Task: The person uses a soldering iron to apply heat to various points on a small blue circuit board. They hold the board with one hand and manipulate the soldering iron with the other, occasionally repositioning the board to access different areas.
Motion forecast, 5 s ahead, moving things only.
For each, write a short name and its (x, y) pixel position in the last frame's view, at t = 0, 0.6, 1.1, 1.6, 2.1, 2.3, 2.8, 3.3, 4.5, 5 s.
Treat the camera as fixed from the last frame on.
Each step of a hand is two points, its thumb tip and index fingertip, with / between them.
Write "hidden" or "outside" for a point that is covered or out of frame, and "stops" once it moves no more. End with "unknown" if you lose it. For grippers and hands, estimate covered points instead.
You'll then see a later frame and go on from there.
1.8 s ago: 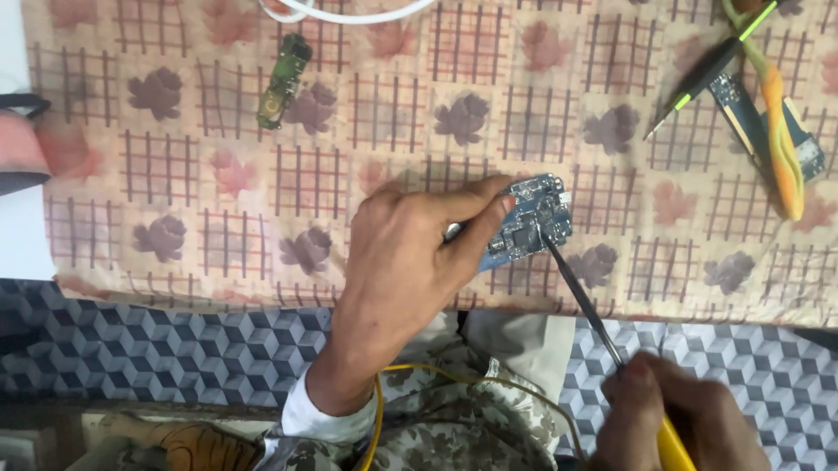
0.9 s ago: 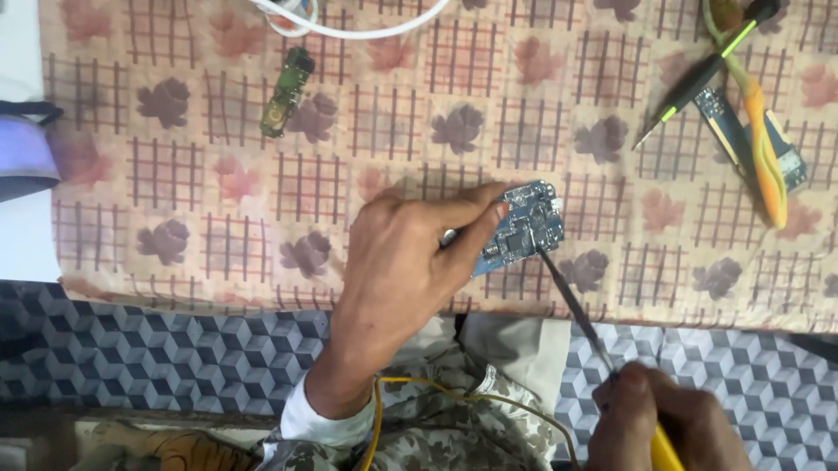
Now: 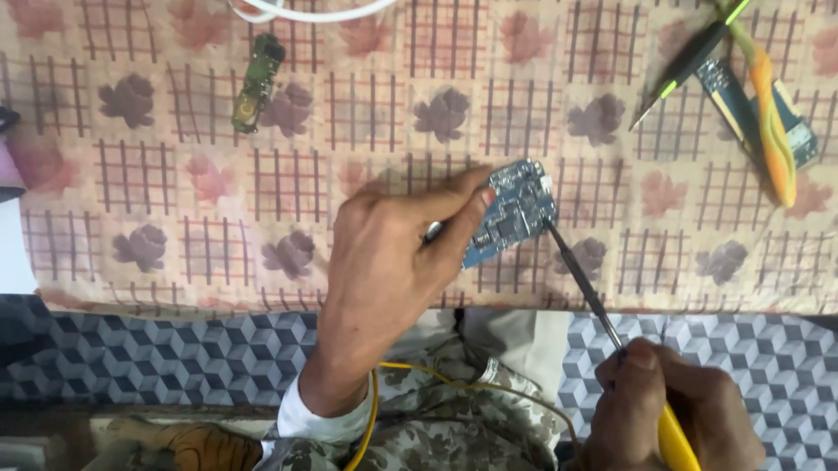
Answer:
small blue circuit board: (504, 213) (506, 216) (502, 223) (506, 218) (508, 216) (501, 229) (507, 243) (506, 155) (472, 229) (468, 227)
yellow soldering iron: (657, 406) (638, 374) (629, 399) (629, 412) (622, 373) (628, 423) (622, 404) (805, 354) outside outside
orange and yellow-green toothbrush: (762, 81) (762, 81) (762, 81) (762, 81) (762, 81) (762, 81) (762, 81) (762, 81) (788, 112) outside
left hand: (479, 203)/(482, 199) (483, 210)/(485, 198) (476, 202)/(479, 199) (480, 198)/(479, 194) (478, 208)/(481, 204) (478, 207)/(480, 195) (481, 218)/(485, 211) (461, 189)/(435, 172) (455, 225)/(459, 172) (451, 209)/(457, 161)
right hand: (633, 374)/(634, 377) (637, 331)/(643, 347) (618, 350)/(619, 357) (613, 359)/(623, 364) (618, 331)/(620, 344) (605, 344)/(608, 360) (612, 336)/(625, 346) (807, 308)/(755, 332) (788, 157)/outside outside

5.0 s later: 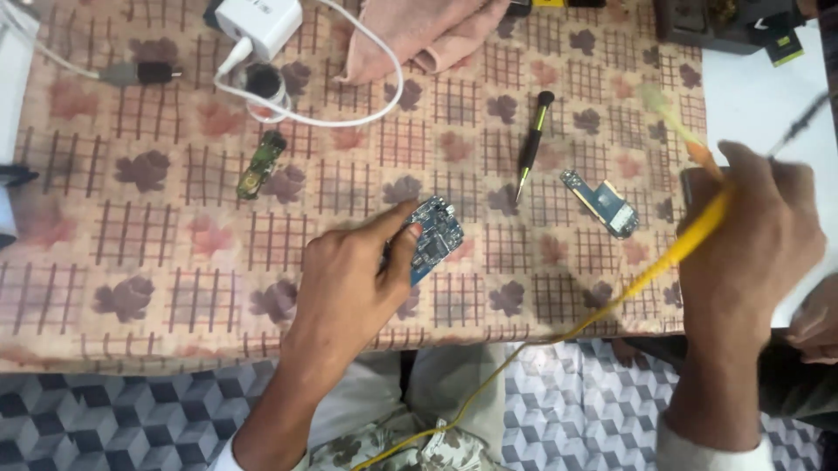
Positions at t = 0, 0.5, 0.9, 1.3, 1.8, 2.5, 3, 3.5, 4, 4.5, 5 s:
small blue circuit board: (426, 241) (425, 238) (427, 236) (430, 232) (427, 235) (425, 232) (419, 237) (428, 227) (399, 132) (360, 176) (402, 226)
yellow soldering iron: (720, 207) (520, 334) (524, 346) (512, 320) (505, 317) (527, 339) (537, 337) (658, 304) (669, 283) (669, 293) (657, 271)
orange and yellow-green toothbrush: (704, 157) (485, 286) (493, 302) (488, 269) (480, 271) (498, 290) (500, 291) (594, 153) stops
left hand: (414, 226)/(416, 196) (406, 229)/(411, 214) (401, 231)/(408, 210) (405, 231)/(413, 205) (403, 236)/(414, 207) (397, 228)/(406, 207) (393, 230)/(403, 199) (407, 232)/(403, 197) (387, 178)/(392, 134) (343, 169)/(342, 132) (417, 257)/(398, 198)
right hand: (699, 189)/(717, 173) (497, 313)/(486, 275) (506, 333)/(488, 278) (510, 328)/(490, 274) (510, 336)/(489, 283) (520, 330)/(478, 273) (536, 307)/(503, 266) (665, 274)/(634, 242) (677, 270)/(633, 269) (667, 254)/(640, 261) (710, 280)/(653, 250)

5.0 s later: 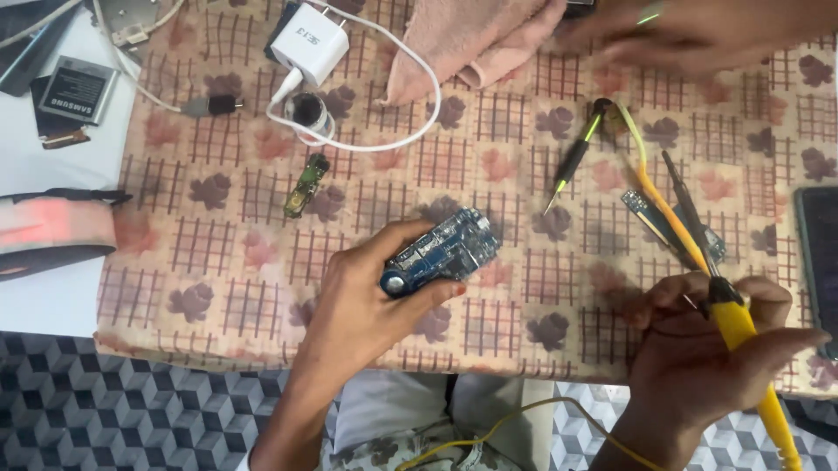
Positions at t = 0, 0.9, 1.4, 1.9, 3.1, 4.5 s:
small blue circuit board: (441, 254) (476, 229) (506, 151) (476, 120) (562, 104) (515, 211)
yellow soldering iron: (733, 321) (731, 315) (714, 270) (755, 291) outside (759, 240)
left hand: (455, 285)/(439, 227) (448, 250)/(458, 228) (474, 164)/(475, 134) (446, 143)/(437, 121) (515, 100)/(523, 40) (500, 222)/(507, 185)
right hand: (803, 337)/(730, 296) (703, 292)/(701, 280) (709, 245)/(672, 231) (761, 266)/(735, 252) outside (746, 215)/(729, 201)

